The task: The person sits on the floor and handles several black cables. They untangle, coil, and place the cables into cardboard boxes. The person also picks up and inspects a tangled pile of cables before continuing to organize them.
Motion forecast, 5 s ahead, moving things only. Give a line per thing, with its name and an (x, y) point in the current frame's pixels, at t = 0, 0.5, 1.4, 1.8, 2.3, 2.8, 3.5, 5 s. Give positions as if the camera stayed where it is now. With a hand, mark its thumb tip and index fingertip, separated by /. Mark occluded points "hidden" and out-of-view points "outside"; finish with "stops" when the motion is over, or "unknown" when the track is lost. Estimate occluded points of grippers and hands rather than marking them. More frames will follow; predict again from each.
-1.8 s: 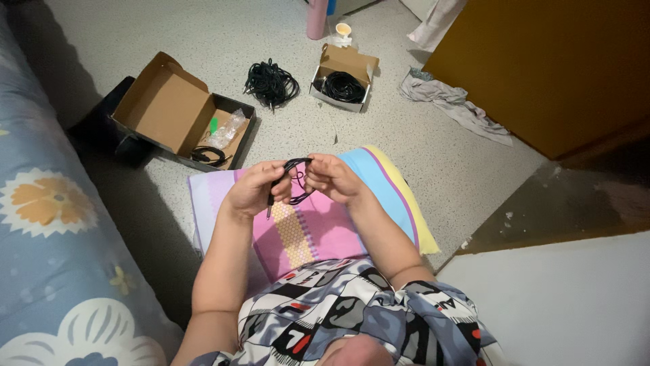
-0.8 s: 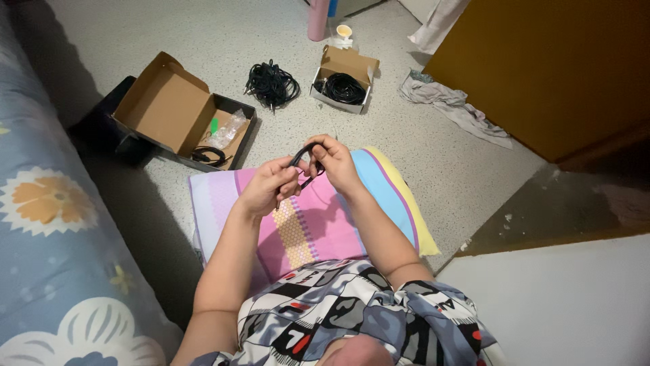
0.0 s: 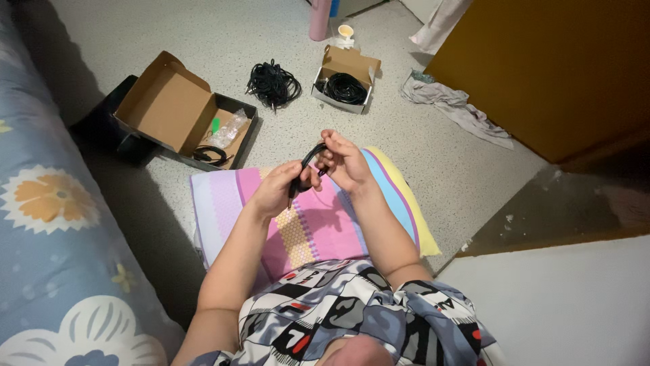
black audio cable with metal plug: (308, 168) (308, 166) (300, 167) (299, 171) (251, 145) (239, 146) (287, 176) (284, 151)
left hand: (298, 163)/(303, 179) (296, 160)/(312, 171) (287, 158)/(307, 167) (286, 161)/(309, 159) (237, 155)/(249, 117) (242, 155)/(241, 116) (292, 177)/(299, 163) (255, 147)/(278, 145)
right hand: (330, 139)/(326, 137) (334, 139)/(330, 137) (323, 141)/(313, 144) (313, 143)/(303, 144) (297, 163)/(293, 161) (300, 171)/(295, 171) (301, 184)/(297, 173) (302, 124)/(298, 137)

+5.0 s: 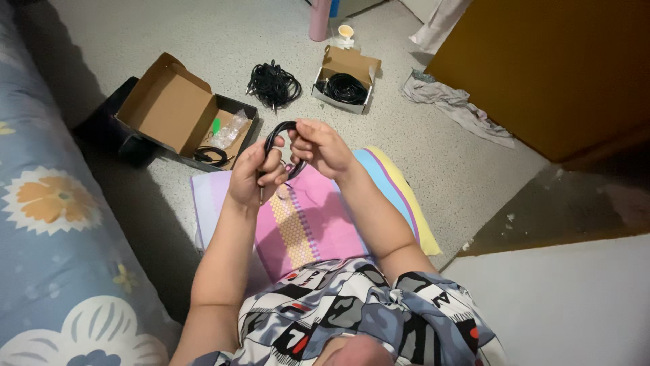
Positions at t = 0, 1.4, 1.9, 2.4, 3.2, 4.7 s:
black audio cable with metal plug: (284, 150) (300, 168) (306, 168) (296, 169) (250, 149) (292, 174)
left hand: (255, 147)/(278, 144) (281, 156)/(306, 162) (284, 160)/(305, 164) (270, 161)/(299, 160) (255, 141)/(254, 116) (282, 168)/(301, 161)
right hand: (302, 123)/(298, 137) (313, 139)/(310, 138) (316, 139)/(315, 135) (300, 155)/(297, 153) (287, 203)/(284, 199) (315, 152)/(309, 146)

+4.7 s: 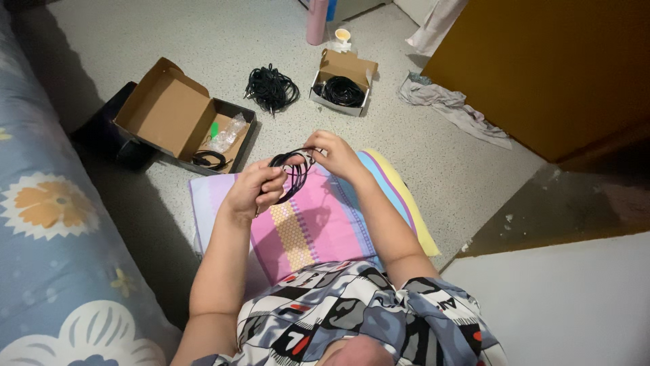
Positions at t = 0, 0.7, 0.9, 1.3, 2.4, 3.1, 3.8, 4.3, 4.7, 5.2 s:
black audio cable with metal plug: (289, 175) (291, 178) (289, 172) (289, 175) (278, 166) (279, 163) (283, 177) (287, 181) (289, 176) (242, 154)
left hand: (278, 170)/(297, 162) (280, 170)/(292, 173) (276, 157)/(289, 171) (278, 162)/(283, 177) (256, 148)/(269, 152) (257, 147)/(280, 145) (274, 167)/(293, 173) (270, 168)/(292, 172) (267, 161)/(291, 160) (217, 149)/(240, 128)
right hand: (312, 153)/(306, 148) (303, 165)/(299, 153) (318, 154)/(313, 146) (308, 153)/(296, 149) (281, 141)/(263, 132) (294, 138)/(287, 139) (334, 119)/(332, 112) (321, 137)/(316, 132) (288, 172)/(280, 154) (311, 165)/(307, 159)

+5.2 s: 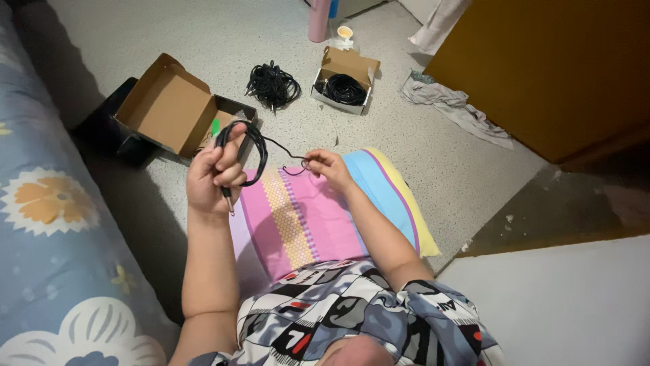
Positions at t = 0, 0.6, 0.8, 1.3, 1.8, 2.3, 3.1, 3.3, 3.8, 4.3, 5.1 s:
black audio cable with metal plug: (242, 154) (206, 149) (220, 158) (291, 189) (293, 187) (292, 184) (295, 184) (296, 180) (297, 175) (289, 167) (236, 149)
left hand: (217, 148)/(240, 128) (192, 133)/(200, 115) (218, 138)/(218, 127) (289, 180)/(313, 179) (280, 175)/(300, 185) (281, 169)/(290, 184) (285, 166)/(293, 183) (286, 163)/(299, 179) (283, 166)/(293, 180) (267, 162)/(292, 150) (245, 153)/(228, 119)
right hand: (311, 164)/(307, 158) (293, 197)/(285, 193) (293, 223)/(283, 217) (322, 171)/(319, 164) (305, 173)/(297, 181) (307, 179)/(304, 178) (309, 171)/(308, 159) (321, 163)/(322, 154) (314, 149)/(306, 150) (313, 154)/(297, 155) (288, 215)/(279, 206)

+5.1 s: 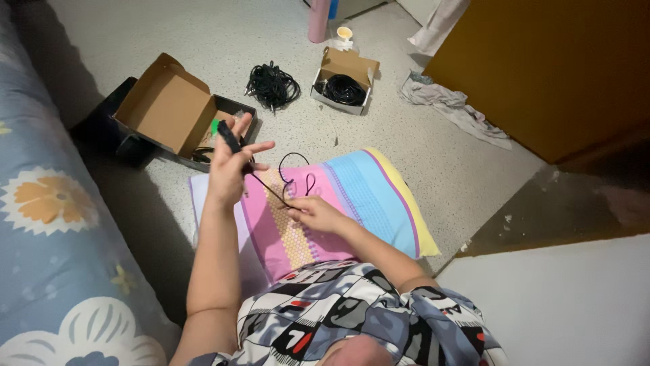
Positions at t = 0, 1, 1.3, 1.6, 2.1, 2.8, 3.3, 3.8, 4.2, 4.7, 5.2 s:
black audio cable with metal plug: (237, 148) (293, 177) (284, 177) (265, 171) (295, 172) (307, 177) (301, 173) (287, 161) (291, 161) stops
left hand: (247, 153)/(229, 118) (276, 177)/(302, 164) (263, 174)/(293, 159) (243, 170)/(273, 150) (277, 166)/(303, 152) (294, 172)/(302, 183) (275, 157)/(292, 173) (252, 147)/(268, 157) (255, 148)/(274, 156) (261, 149)/(279, 158) (263, 150)/(281, 158)
right hand: (288, 214)/(280, 206) (322, 162)/(309, 150) (342, 156)/(337, 154) (355, 139)/(351, 146) (324, 140)/(316, 126) (321, 156)/(315, 146) (316, 152)/(308, 144) (320, 181)/(304, 133) (316, 180)/(306, 134) (323, 174)/(307, 135) (325, 169)/(309, 135)

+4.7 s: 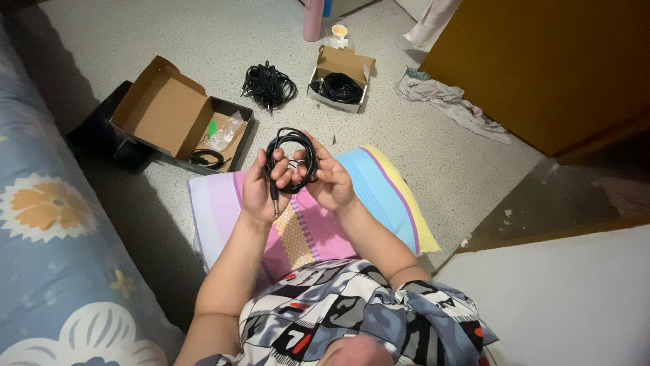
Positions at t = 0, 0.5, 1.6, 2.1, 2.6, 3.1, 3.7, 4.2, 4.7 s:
black audio cable with metal plug: (290, 161) (292, 161) (300, 164) (300, 167) (303, 170) (305, 181) (255, 158) (200, 146) (230, 145)
left hand: (257, 148)/(276, 157) (260, 150)/(278, 157) (272, 151)/(293, 159) (280, 155)/(298, 162) (283, 159)/(300, 165) (291, 171)/(297, 188) (216, 151)/(250, 135) (185, 163)/(180, 106) (249, 160)/(222, 114)
right hand: (320, 173)/(304, 134) (322, 168)/(305, 134) (326, 156)/(308, 136) (306, 156)/(307, 131) (308, 157)/(303, 138) (326, 171)/(314, 155) (298, 180)/(291, 177) (300, 168)/(296, 164) (291, 226)/(285, 218)

